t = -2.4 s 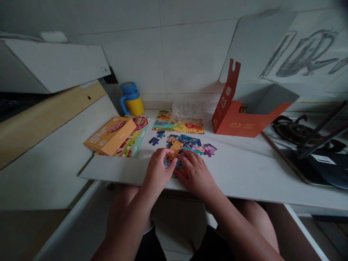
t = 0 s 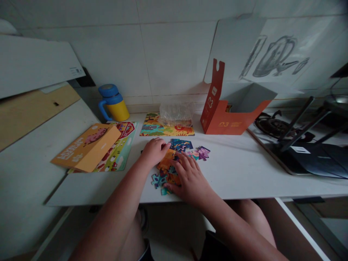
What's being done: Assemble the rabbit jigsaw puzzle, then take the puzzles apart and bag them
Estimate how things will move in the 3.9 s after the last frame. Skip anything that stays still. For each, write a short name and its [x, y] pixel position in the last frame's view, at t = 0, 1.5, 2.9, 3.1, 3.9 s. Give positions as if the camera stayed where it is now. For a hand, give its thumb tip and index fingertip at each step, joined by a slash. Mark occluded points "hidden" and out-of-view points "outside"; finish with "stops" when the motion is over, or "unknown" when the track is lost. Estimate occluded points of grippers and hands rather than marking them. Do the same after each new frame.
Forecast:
handful of mixed puzzle pieces: hidden [169, 145] [173, 145] [185, 144] [203, 127]
left hand: [169, 144]/[166, 149] [154, 129]/[157, 129] [172, 134]/[172, 134] [180, 123]/[188, 131] unknown
right hand: [166, 185]/[172, 163] [178, 142]/[178, 138] [176, 136]/[177, 133] [182, 130]/[179, 132] [210, 115]/[209, 119]

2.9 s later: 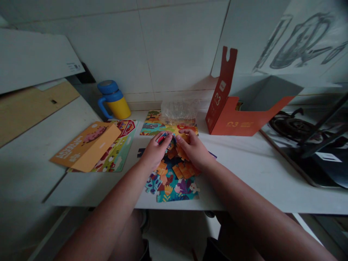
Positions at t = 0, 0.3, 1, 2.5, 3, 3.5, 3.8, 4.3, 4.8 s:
clear plastic bag: [179, 111] [179, 111] hidden [182, 126] [181, 123] [178, 130] stops
handful of mixed puzzle pieces: [173, 146] [187, 146] [208, 128] [203, 136] hidden hidden hidden hidden hidden
bunch of orange-backed puzzle pieces: [185, 170] [185, 170] [185, 170] [185, 170] [185, 170] [185, 170] [185, 170] [186, 168] [199, 167]
left hand: [172, 135]/[172, 134] [181, 122]/[191, 131] unknown
right hand: [177, 136]/[179, 133] [183, 130]/[181, 132] [216, 114]/[215, 119] [196, 139]/[201, 134] unknown

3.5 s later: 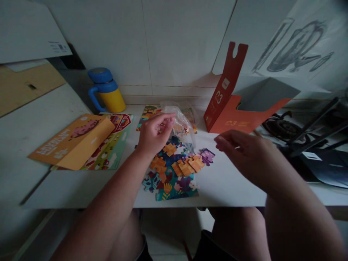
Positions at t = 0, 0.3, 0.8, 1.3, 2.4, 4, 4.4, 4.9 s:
clear plastic bag: [179, 127] [180, 126] [179, 127] [178, 128] [180, 127] [176, 115] [177, 118] [174, 119]
bunch of orange-backed puzzle pieces: [188, 165] [188, 165] [187, 166] [200, 165] [205, 160] hidden hidden hidden
bunch of pink and purple puzzle pieces: hidden hidden hidden [183, 179] [183, 179] [183, 179] [185, 174] [187, 171]
left hand: [174, 121]/[176, 118] [178, 126]/[181, 121] [175, 124]/[177, 120] [175, 124]/[177, 121] [177, 126]/[178, 124] [165, 115]/[162, 107] [161, 112]/[157, 102] [159, 112]/[155, 104]
right hand: [214, 143]/[219, 144] [180, 179]/[189, 151] [180, 166]/[184, 158] [197, 160]/[192, 157] [195, 159]/[203, 161] [167, 100]/[170, 105] [172, 175]/[182, 158] [176, 189]/[173, 168]

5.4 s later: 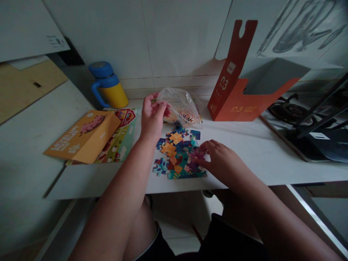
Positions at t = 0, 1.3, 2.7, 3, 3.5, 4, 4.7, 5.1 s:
clear plastic bag: [178, 108] [178, 108] [156, 105] [158, 104] [160, 104] [153, 109] [163, 106] [162, 105]
light blue leafy puzzle piece: [160, 166] [167, 151] hidden hidden hidden hidden hidden hidden
bunch of pink and purple puzzle pieces: [198, 154] [168, 147] [174, 132] [174, 132] [173, 130] [170, 96] [163, 118] [163, 117]
left hand: [167, 101]/[159, 97] [167, 100]/[160, 98] [126, 90]/[123, 90] [132, 91]/[127, 90] [138, 92]/[130, 92] [139, 90]/[131, 92] [143, 90]/[135, 91] [143, 91]/[134, 92]
right hand: [197, 156]/[201, 153] [166, 156]/[173, 148] [173, 136]/[178, 130] [172, 139]/[177, 126] [172, 138]/[174, 128] [165, 104]/[166, 94] [196, 138]/[200, 133] [192, 135]/[194, 130]

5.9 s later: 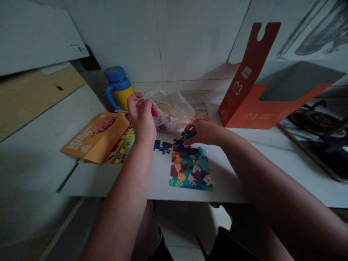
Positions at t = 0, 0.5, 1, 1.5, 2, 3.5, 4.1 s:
clear plastic bag: [171, 111] [169, 110] [169, 109] [169, 111] [169, 112] [162, 112] [168, 112]
dark blue puzzle piece: [157, 144] [157, 144] [157, 142] [156, 144] [182, 143] hidden hidden
bunch of navy patterned puzzle pieces: [188, 135] [164, 145] [158, 140] [156, 144] [182, 143] hidden hidden
right hand: [184, 144]/[184, 135] [162, 154]/[167, 145] [154, 151]/[157, 142] [153, 152]/[156, 145] [183, 153]/[183, 139] [169, 119]/[166, 109] [177, 154]/[182, 143]

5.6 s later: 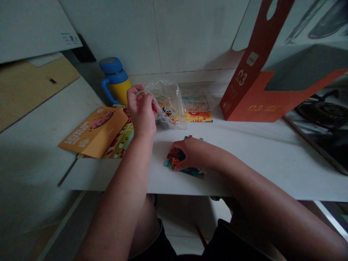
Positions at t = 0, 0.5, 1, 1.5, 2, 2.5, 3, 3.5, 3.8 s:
teal rabbit jigsaw puzzle: [184, 159] [183, 158] [187, 158] [191, 159] [191, 159] [189, 160] [188, 164] stops
right hand: [176, 171]/[171, 156] [176, 170]/[173, 158] [173, 172]/[171, 163] [186, 153]/[188, 138] [184, 153]/[190, 140] [182, 149]/[193, 136] [181, 135]/[193, 134] [183, 159]/[179, 146] [183, 150]/[176, 143]

